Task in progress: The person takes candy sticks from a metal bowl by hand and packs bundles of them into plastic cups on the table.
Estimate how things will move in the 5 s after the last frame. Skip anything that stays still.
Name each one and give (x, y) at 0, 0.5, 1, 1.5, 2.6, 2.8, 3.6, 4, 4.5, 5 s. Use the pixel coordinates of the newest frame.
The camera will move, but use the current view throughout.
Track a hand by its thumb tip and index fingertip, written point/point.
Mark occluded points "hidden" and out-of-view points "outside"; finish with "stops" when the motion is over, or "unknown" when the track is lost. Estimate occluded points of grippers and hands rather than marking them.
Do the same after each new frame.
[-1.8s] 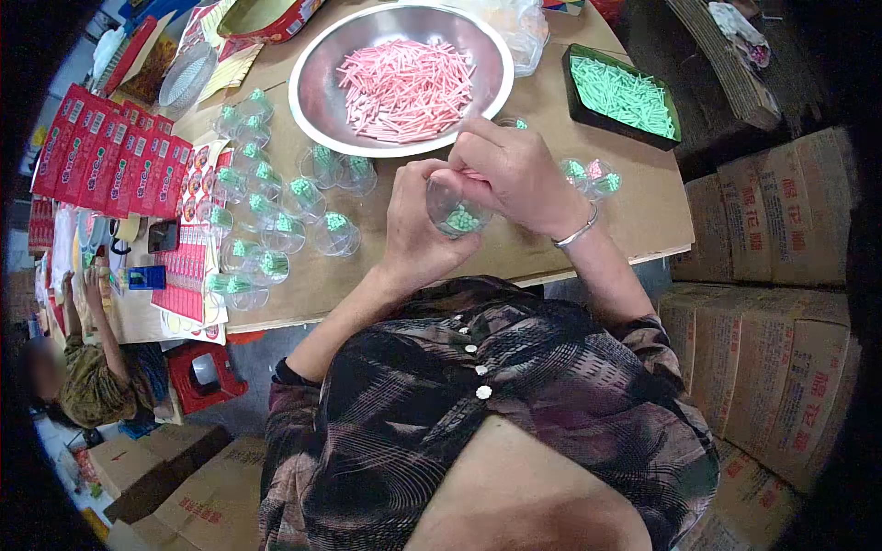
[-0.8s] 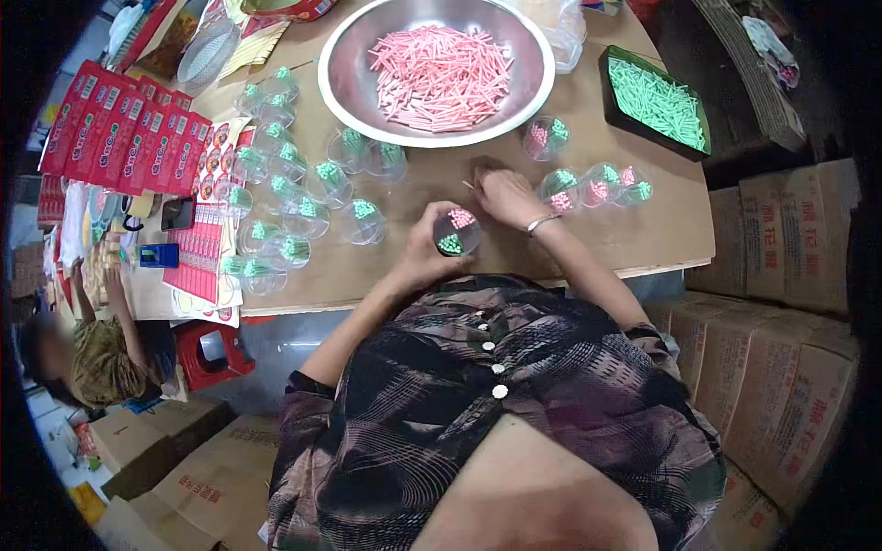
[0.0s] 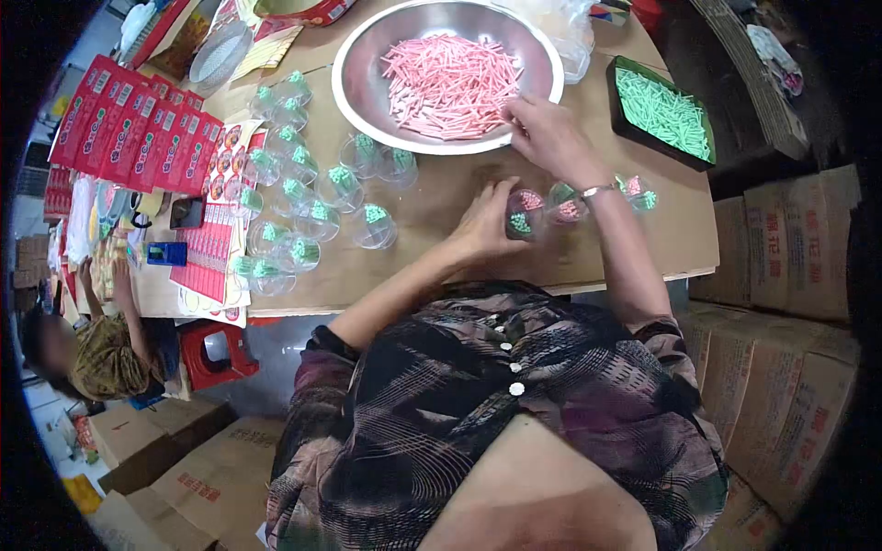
clear divided plastic cup: (372, 226) (372, 226) (372, 226) (372, 226) (372, 226) (372, 226) (372, 226) (372, 226) (410, 215) (444, 205)
bundle of pink candy sticks: hidden hidden (466, 111) (466, 89) (470, 74) (478, 72) (478, 88) (468, 139) (455, 211) (449, 194)
left hand: (520, 232)/(516, 184) (450, 136)/(439, 115) (458, 116)/(449, 107) (475, 107)/(467, 113) (479, 109)/(466, 62) (476, 100)/(467, 66) (453, 87)/(447, 67) (395, 252)/(348, 235) (440, 231)/(390, 195) (477, 218)/(426, 182)
right hand: (518, 130)/(514, 117) (520, 107)/(518, 102) (521, 103)/(518, 100) (470, 67)/(477, 83) (462, 73)/(464, 82) (469, 68)/(469, 78) (449, 91)/(455, 102) (417, 231)/(427, 228) (423, 202)/(444, 214) (422, 183)/(445, 191)

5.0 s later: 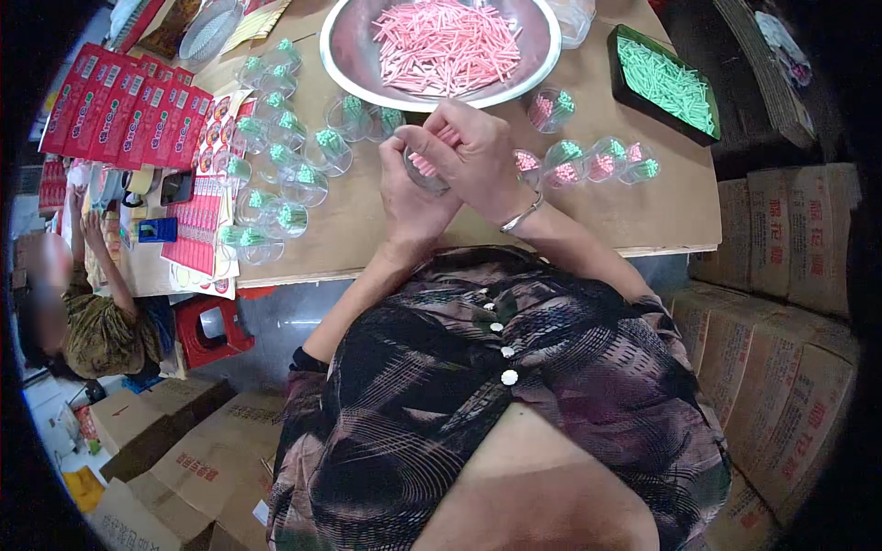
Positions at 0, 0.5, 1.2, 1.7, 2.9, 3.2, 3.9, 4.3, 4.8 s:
clear divided plastic cup: (431, 163) (435, 148) (431, 146) (423, 137) (450, 188) stops
bundle of pink candy sticks: (436, 149) (446, 167) (429, 157) (420, 152) (436, 192) stops
left hand: (467, 177)/(414, 140) (461, 163)/(424, 133) (466, 165)/(419, 117) (453, 152)/(406, 104) (396, 90)/(400, 77) (407, 82)/(404, 80) (459, 73)/(455, 33) (462, 53)/(450, 13) (441, 33)/(453, 38)
right hand: (406, 136)/(431, 145) (415, 154)/(437, 160) (440, 128)/(423, 116) (425, 85)/(416, 72) (498, 65)/(498, 63) (511, 62)/(509, 60) (452, 40)/(455, 51) (462, 42)/(458, 45) (452, 40)/(442, 37)

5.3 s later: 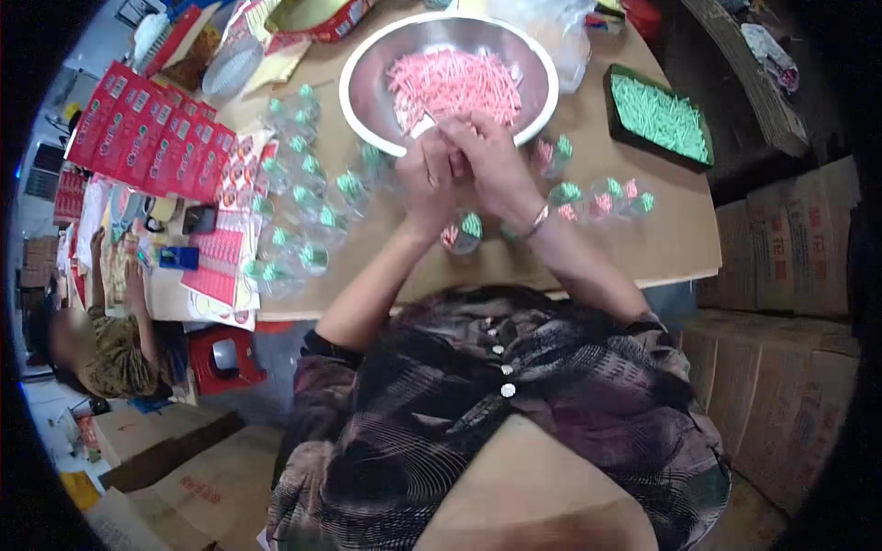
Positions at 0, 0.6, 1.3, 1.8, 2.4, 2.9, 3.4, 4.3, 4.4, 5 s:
clear divided plastic cup: (460, 231) (461, 226) (463, 175) (485, 163) (487, 163) (485, 164) (490, 171) (482, 178) (478, 174) (471, 177)
bundle of pink candy sticks: (449, 236) (449, 231) (452, 192) (476, 185) (480, 186) (476, 186) hidden hidden hidden (460, 191)
small bunch of pink candy sticks: (453, 154) (478, 160) (515, 170) (480, 181) (480, 182) (475, 180) (482, 192) (475, 189) (470, 179) (456, 182)
left hand: (435, 136)/(454, 155) (479, 255)/(457, 204) (501, 187)/(447, 131) (504, 183)/(471, 128) (504, 185)/(475, 131) (501, 187)/(474, 132) (507, 193)/(482, 141) (500, 192)/(476, 147) (499, 192)/(473, 146) (495, 201)/(461, 148)
right hand: (444, 126)/(439, 127) (505, 256)/(498, 252) (526, 179)/(513, 164) (497, 187)/(477, 174) (502, 188)/(483, 173) (496, 189)/(478, 175) (494, 192)/(490, 184) (477, 185)/(457, 153) (474, 181)/(453, 141) (483, 193)/(475, 165)

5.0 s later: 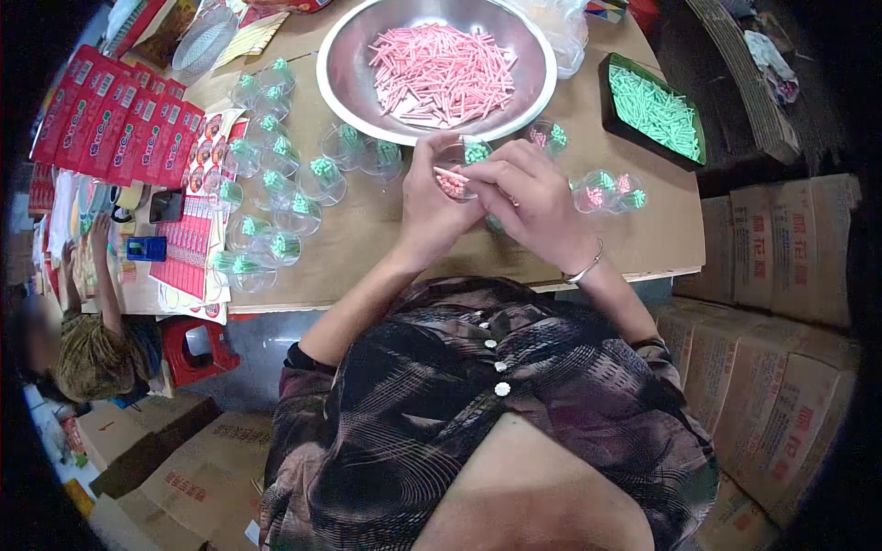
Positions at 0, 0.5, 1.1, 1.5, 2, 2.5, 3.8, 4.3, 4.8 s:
clear divided plastic cup: (463, 168) (470, 175) (448, 180) (458, 207) (469, 217) stops
bundle of pink candy sticks: (451, 183) (456, 192) (436, 191) (446, 212) (458, 224) stops
bundle of pink candy sticks: hidden hidden hidden hidden hidden hidden (460, 63) (465, 56) (495, 45)
left hand: (488, 195)/(453, 135) (489, 191)/(458, 137) (474, 205)/(440, 150) (470, 233)/(453, 185) (439, 149)/(423, 109) (480, 90)/(500, 67) (458, 98)/(453, 71) (439, 40)/(461, 51) (449, 51)/(434, 54)
right hand: (478, 190)/(472, 159) (470, 190)/(457, 161) (513, 156)/(507, 135) (506, 146)/(502, 136) (511, 126)/(508, 121) (554, 132)/(549, 125) (462, 43)/(471, 56) (459, 40)/(460, 53) (479, 31)/(481, 41)

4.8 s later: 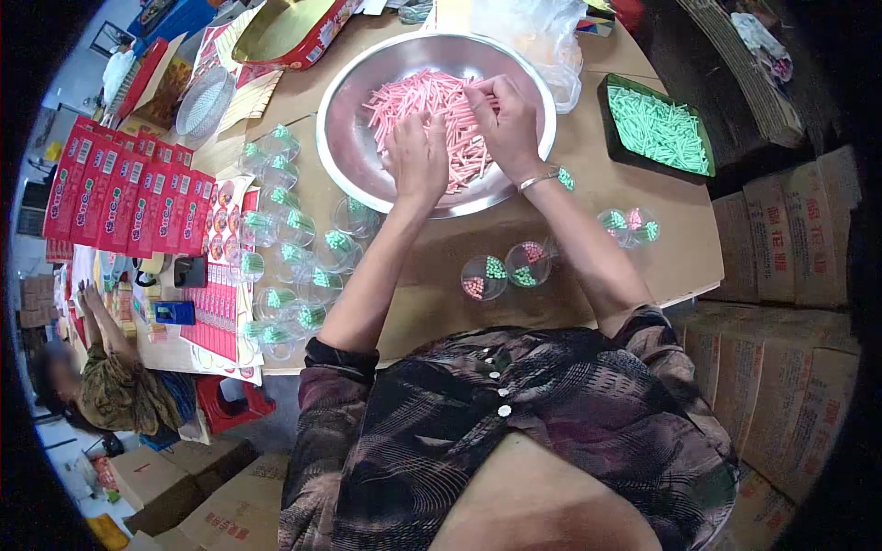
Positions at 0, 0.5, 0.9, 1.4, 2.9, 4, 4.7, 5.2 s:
clear divided plastic cup: (393, 229) (393, 229) (393, 229) (393, 229) (449, 245) (455, 153) (437, 130) (423, 152)
bundle of pink candy sticks: (488, 102) (467, 135) (455, 162) (442, 283) (469, 248) (456, 149) (428, 144) (411, 165)
left hand: (443, 115)/(429, 117) (432, 126)/(443, 135) (417, 147)/(433, 160) (395, 259)/(367, 248) (481, 257)/(436, 215) (481, 165)/(442, 118) (468, 145)/(420, 100) (451, 173)/(408, 124)
right hand: (470, 91)/(473, 99) (446, 127)/(450, 128) (424, 154)/(437, 153) (425, 272)/(434, 265) (433, 237)/(447, 232) (431, 150)/(437, 129) (477, 75)/(481, 63) (472, 117)/(470, 109)

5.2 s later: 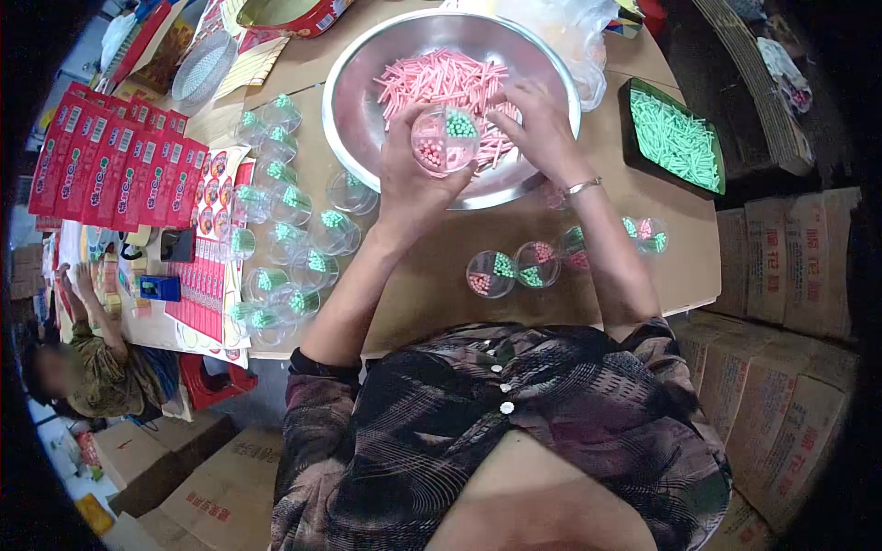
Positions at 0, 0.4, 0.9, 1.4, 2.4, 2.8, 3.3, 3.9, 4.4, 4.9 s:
clear divided plastic cup: (445, 139) (448, 164) (434, 246) (451, 252) stops
bundle of pink candy sticks: (430, 152) (434, 180) (423, 254) (440, 260) stops
bundle of pink candy sticks: hidden hidden hidden hidden hidden (454, 132) (483, 127) (481, 112) (516, 90) (499, 100)
left hand: (471, 164)/(432, 107) (482, 185)/(431, 126) (449, 265)/(415, 220) (440, 181)/(407, 160) (441, 137)/(447, 102) (446, 143)/(449, 121) (474, 149)/(470, 150) (484, 144)/(499, 113) (472, 126)/(459, 94) (463, 100)/(478, 110)
right hand: (498, 106)/(496, 97) (490, 191)/(473, 138) (574, 185)/(568, 166) (537, 184)/(531, 174) (535, 166)/(532, 159) (531, 164)/(527, 155) (495, 102)/(490, 102) (475, 104)/(478, 110) (491, 85)/(498, 96) (491, 83)/(485, 81)

